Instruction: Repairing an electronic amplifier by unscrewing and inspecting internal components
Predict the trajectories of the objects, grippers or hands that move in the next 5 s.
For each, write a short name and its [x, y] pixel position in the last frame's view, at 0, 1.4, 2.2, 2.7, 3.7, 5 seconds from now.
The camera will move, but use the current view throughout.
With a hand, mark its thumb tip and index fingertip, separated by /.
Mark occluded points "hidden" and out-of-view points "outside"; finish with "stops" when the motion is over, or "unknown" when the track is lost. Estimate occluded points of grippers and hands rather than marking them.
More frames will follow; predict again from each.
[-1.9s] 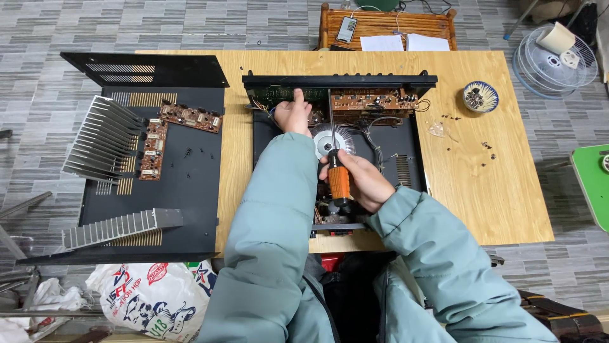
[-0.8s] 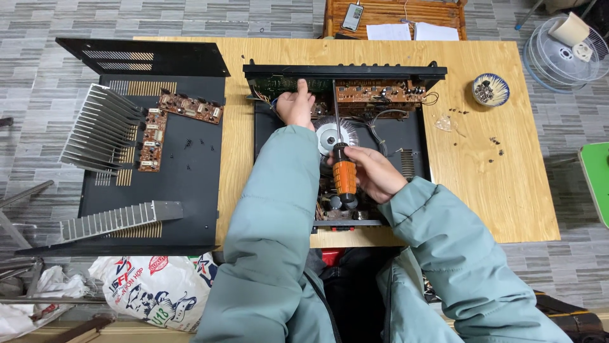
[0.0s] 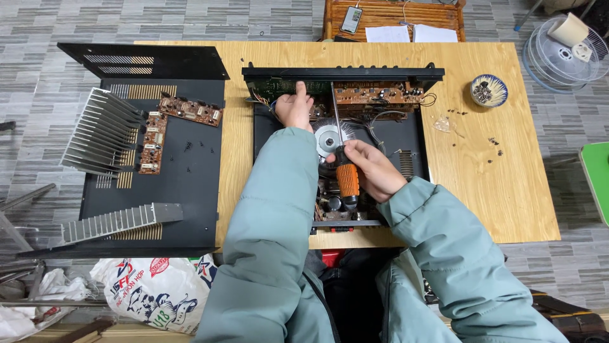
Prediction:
right hand: [345, 144]/[340, 149] [344, 151]/[341, 140] [346, 146]/[336, 135] [347, 147]/[334, 138] [349, 143]/[340, 142] [344, 152]/[345, 150]

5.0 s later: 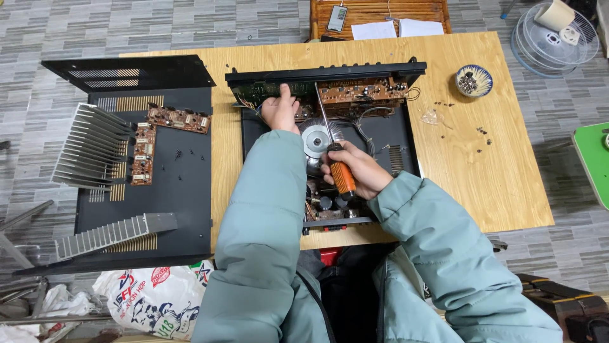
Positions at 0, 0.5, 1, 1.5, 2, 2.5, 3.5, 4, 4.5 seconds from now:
right hand: [330, 151]/[330, 149] [333, 141]/[325, 147] [333, 142]/[318, 138] [333, 152]/[335, 149] [341, 143]/[328, 140] [332, 151]/[332, 151] [335, 188]/[351, 134] [334, 184]/[344, 150] [338, 185]/[343, 147]

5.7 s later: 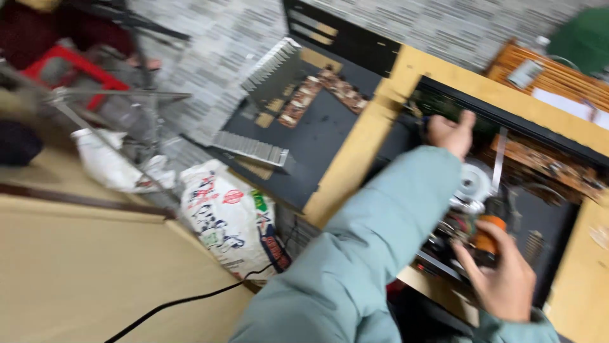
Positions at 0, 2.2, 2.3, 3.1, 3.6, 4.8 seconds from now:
orange-handled screwdriver: [495, 207] hidden [488, 211] [492, 201] [483, 202] [498, 206]
left hand: [469, 112]/[454, 126] [462, 115]/[442, 123] [469, 120]/[460, 126] [460, 109]/[440, 119] [461, 110]/[439, 119] [456, 110]/[435, 119]

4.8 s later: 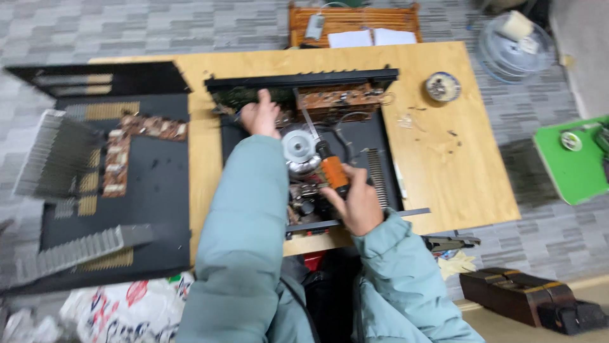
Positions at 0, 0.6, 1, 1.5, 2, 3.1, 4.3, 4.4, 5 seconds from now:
right hand: [323, 189]/[343, 167] [326, 186]/[329, 165] [326, 196]/[325, 172] [323, 187]/[335, 161] [317, 171]/[321, 155] [326, 157]/[305, 161] [323, 162]/[303, 162] [323, 161]/[306, 162] [327, 158]/[308, 164]

